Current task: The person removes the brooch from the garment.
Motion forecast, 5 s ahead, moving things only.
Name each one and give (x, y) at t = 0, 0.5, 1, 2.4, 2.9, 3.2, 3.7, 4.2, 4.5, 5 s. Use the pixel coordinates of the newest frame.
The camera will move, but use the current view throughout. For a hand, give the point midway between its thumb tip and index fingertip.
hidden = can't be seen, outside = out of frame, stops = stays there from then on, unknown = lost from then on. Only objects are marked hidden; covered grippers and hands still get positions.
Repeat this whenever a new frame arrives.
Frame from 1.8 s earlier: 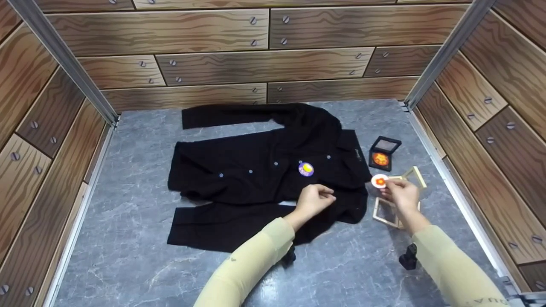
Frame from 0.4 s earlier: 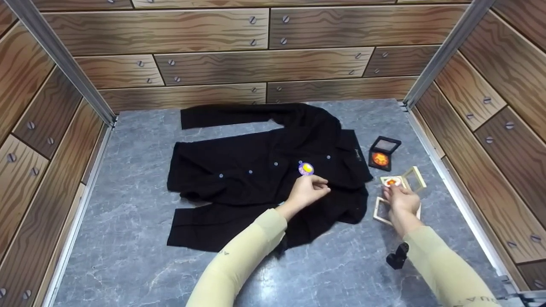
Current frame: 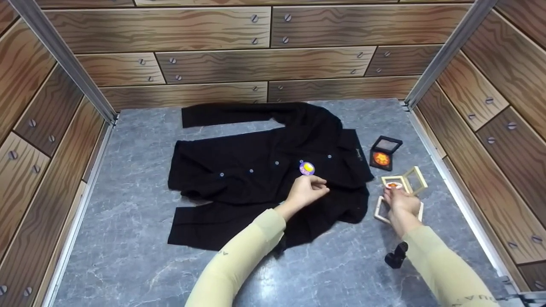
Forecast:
left hand: (333, 190) (332, 190) (330, 189) (314, 181) (312, 179) (310, 177) (308, 176) (305, 173) stops
right hand: (396, 191) (393, 191) (394, 190) (385, 185) (376, 179) (372, 176) (365, 168) (353, 164) (347, 162) (338, 163)

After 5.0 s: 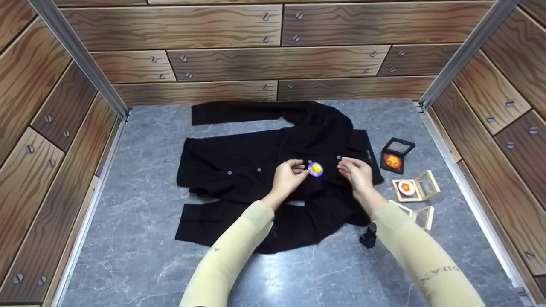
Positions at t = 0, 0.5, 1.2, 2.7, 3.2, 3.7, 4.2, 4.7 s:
right hand: (347, 164) (342, 168) (336, 171) (329, 174) stops

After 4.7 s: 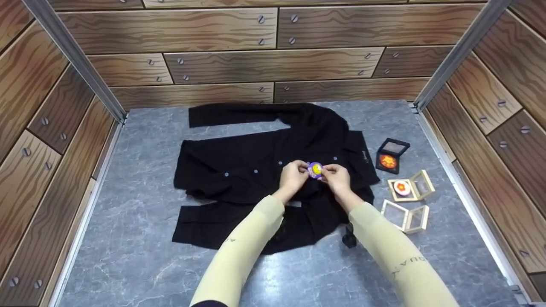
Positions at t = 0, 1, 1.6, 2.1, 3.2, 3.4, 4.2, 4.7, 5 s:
right hand: (327, 174) (329, 170) (330, 168) (331, 166) stops

